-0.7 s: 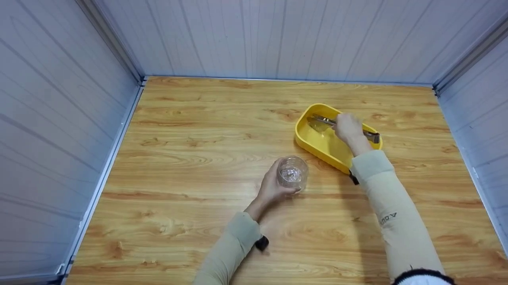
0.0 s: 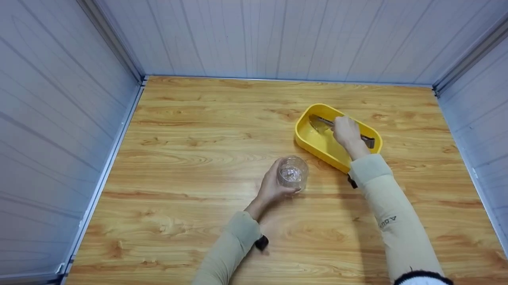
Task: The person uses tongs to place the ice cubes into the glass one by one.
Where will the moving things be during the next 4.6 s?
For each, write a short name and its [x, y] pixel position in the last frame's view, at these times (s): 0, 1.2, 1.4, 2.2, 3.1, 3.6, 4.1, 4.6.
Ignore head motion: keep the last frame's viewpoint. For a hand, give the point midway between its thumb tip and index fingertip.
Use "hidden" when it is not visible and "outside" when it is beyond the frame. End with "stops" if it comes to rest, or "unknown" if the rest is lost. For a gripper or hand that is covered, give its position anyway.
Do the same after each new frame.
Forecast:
metal tongs: [341, 130] [349, 134] [352, 136] [358, 146] [354, 167] [350, 175] [346, 178] [346, 179]
clear ice cube: [321, 130] [318, 127] [319, 126] [323, 131] [311, 147] [303, 158] [298, 163] hidden
right hand: [331, 127] [337, 132] [339, 132] [345, 140] [340, 157] [333, 167] [329, 171] [329, 171]

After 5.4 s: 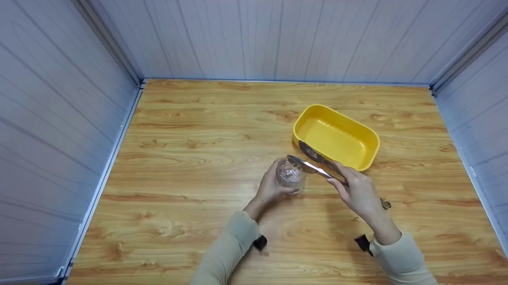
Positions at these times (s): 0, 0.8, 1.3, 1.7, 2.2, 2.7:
metal tongs: [340, 177] [354, 174] [376, 170] [397, 171] [406, 182] [398, 187]
left hand: [289, 172] [287, 170] [285, 171] [279, 174] [264, 171] [245, 166]
right hand: [329, 171] [347, 169] [370, 164] [390, 166] [403, 176] [396, 180]

